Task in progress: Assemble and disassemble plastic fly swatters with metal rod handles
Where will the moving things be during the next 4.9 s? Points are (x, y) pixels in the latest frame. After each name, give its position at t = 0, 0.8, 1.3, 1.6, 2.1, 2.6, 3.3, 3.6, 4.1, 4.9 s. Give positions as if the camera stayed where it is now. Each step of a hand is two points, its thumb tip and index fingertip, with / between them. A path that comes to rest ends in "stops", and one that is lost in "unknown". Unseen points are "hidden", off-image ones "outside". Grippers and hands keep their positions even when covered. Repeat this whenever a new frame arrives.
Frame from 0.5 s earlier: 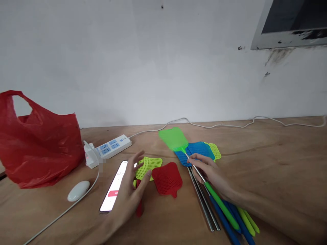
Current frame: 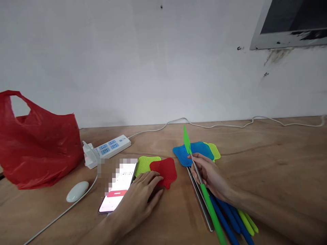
green fly swatter: (197, 171) (177, 170) (179, 177) (183, 186) (182, 194) (182, 196) (179, 204) (178, 198) (182, 200) (182, 198)
left hand: (161, 190)/(166, 182) (165, 194)/(166, 196) (164, 196)/(162, 200) (164, 201)/(164, 205) (167, 202)/(162, 205) (163, 206)/(155, 215) (161, 213)/(154, 221) (155, 210)/(148, 219) (158, 208)/(152, 217) (155, 214)/(153, 214)
right hand: (191, 156)/(189, 160) (203, 153)/(198, 151) (202, 167)/(192, 158) (194, 184)/(195, 182) (190, 195)/(194, 200) (192, 191)/(198, 201) (187, 205)/(192, 207) (191, 192)/(195, 201) (191, 202)/(195, 204) (197, 194)/(202, 199)

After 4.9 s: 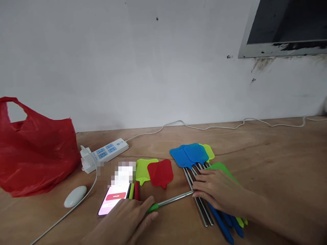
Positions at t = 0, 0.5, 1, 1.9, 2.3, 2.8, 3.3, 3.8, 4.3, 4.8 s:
green fly swatter: (180, 197) (182, 197) (182, 199) (179, 187) (181, 187) (180, 177) (192, 178) (206, 174) (210, 180) (209, 170)
red handle grip: (136, 191) (136, 191) (136, 191) (136, 191) (136, 191) (136, 191) (136, 191) (136, 191) (136, 191) (147, 204)
left hand: (154, 213)/(152, 214) (151, 212)/(148, 218) (158, 212)/(151, 220) (151, 205)/(150, 211) (161, 204)/(157, 210) (160, 191)/(160, 200) (178, 199)/(176, 216) (160, 188)/(155, 200) (153, 189)/(152, 197) (151, 180)/(147, 191)

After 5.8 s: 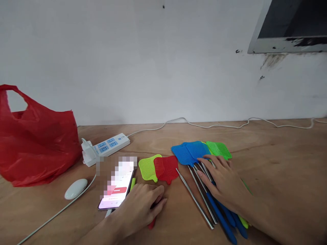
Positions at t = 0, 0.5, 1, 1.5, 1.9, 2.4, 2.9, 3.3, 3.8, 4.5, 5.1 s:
green fly swatter: (228, 162) (214, 160) (212, 159) (216, 169) (207, 171) (212, 178) stops
red handle grip: (153, 218) (154, 218) (152, 219) (152, 219) (152, 218) (161, 199) (166, 197) (163, 195) (163, 197) (166, 201) (183, 194)
metal rod: (203, 195) (203, 195) (203, 195) (203, 195) (203, 195) (204, 201) (196, 173) (195, 171) (196, 173) (194, 181) (204, 173)
left hand: (164, 199)/(156, 206) (165, 198)/(157, 206) (165, 198)/(158, 206) (164, 198)/(157, 206) (164, 199)/(157, 207) (165, 199)/(157, 208) (172, 201)/(167, 194) (169, 196)/(166, 196) (168, 198)/(167, 198) (173, 202)/(168, 203) (167, 188)/(171, 182)
right hand: (201, 172)/(197, 162) (201, 172)/(200, 161) (210, 170)/(202, 162) (211, 162)/(198, 156) (194, 169)/(190, 169) (194, 184)/(187, 176) (202, 155)/(200, 158) (209, 157)/(204, 161) (212, 160)/(205, 163) (202, 175)/(193, 177) (209, 167)/(200, 171)

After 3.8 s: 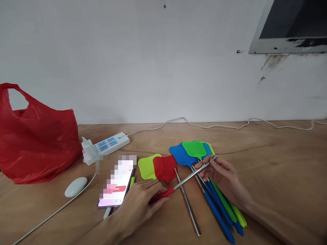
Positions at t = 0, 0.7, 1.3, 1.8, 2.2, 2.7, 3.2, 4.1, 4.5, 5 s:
red swatter head: (165, 168) (165, 168) (165, 168) (163, 172) (163, 174) (163, 174) (161, 171) (164, 170) (161, 169) (160, 177)
red handle grip: (161, 196) (164, 200) (179, 194) (186, 196) (187, 198) (195, 203) (210, 210) (247, 223) (248, 225) (248, 226)
metal rod: (195, 174) (193, 181) (202, 173) (205, 170) (204, 172) (208, 171) (209, 169) (200, 195) stops
left hand: (166, 198)/(165, 198) (172, 201)/(167, 202) (165, 188)/(170, 181) (162, 186)/(166, 179) (162, 188)/(162, 172) (164, 188)/(160, 172) (164, 184)/(156, 166) (165, 183)/(159, 166) (156, 170)/(151, 153) (153, 169)/(155, 160)
right hand: (211, 160)/(204, 163) (201, 175)/(192, 177) (208, 167)/(199, 171) (209, 160)/(205, 168) (209, 160)/(205, 169) (210, 160)/(205, 166) (207, 160)/(200, 158) (193, 196)/(191, 191) stops

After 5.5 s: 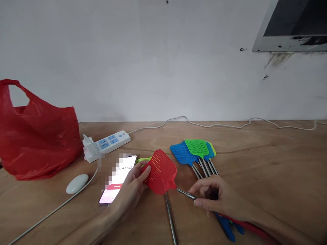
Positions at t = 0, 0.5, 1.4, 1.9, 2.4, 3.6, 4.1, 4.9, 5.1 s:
red swatter head: (159, 172) (161, 168) (167, 162) (178, 147) (185, 143) (189, 142) (192, 145) (197, 148) (197, 148)
red handle grip: (248, 225) (248, 225) (250, 225) (245, 221) (242, 216) (234, 217) (230, 211) (235, 225) (235, 225)
metal rod: (197, 199) (200, 194) (207, 190) (210, 182) (212, 176) (210, 177) (209, 175) (205, 169) (205, 169)
left hand: (155, 166)/(155, 164) (155, 165)/(157, 172) (156, 168)/(156, 156) (165, 195)/(167, 199) (172, 217)/(184, 199) (159, 188)/(155, 197) (154, 185)/(152, 193) (160, 190)/(157, 203) (159, 185)/(155, 198)
right hand: (191, 204)/(188, 198) (190, 193)/(190, 193) (194, 185)/(191, 185) (201, 170)/(196, 172) (203, 163)/(199, 166) (202, 164)/(198, 162) (203, 167)/(198, 161) (198, 196)/(195, 200) (197, 198)/(196, 201)

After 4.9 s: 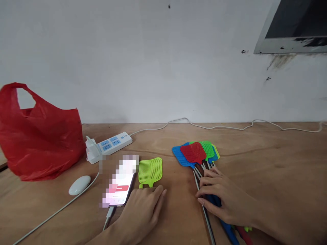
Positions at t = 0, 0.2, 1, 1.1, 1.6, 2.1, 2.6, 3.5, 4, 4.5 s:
metal rod: (203, 208) (203, 208) (208, 210) (209, 210) (210, 198) (210, 173) (206, 180) (195, 184) (196, 186) (203, 179)
lime-yellow handle grip: (141, 186) (144, 190) (158, 208) (158, 208) (164, 204) (170, 200) (169, 200) (166, 200) (166, 202) (172, 196)
left hand: (162, 192)/(159, 205) (161, 187)/(157, 200) (167, 198)/(159, 206) (166, 198)/(157, 207) (169, 201)/(162, 208) (173, 202)/(168, 205) (175, 201)/(167, 205) (172, 200)/(168, 201) (171, 201)/(168, 203) (171, 201)/(172, 201)
right hand: (201, 199)/(198, 204) (200, 201)/(199, 204) (196, 197)/(202, 196) (196, 194)/(201, 191) (203, 180)/(208, 185) (216, 166)/(212, 169) (213, 172)/(206, 177) (205, 179)/(200, 177) (206, 180)/(204, 181) (207, 177)/(203, 179)

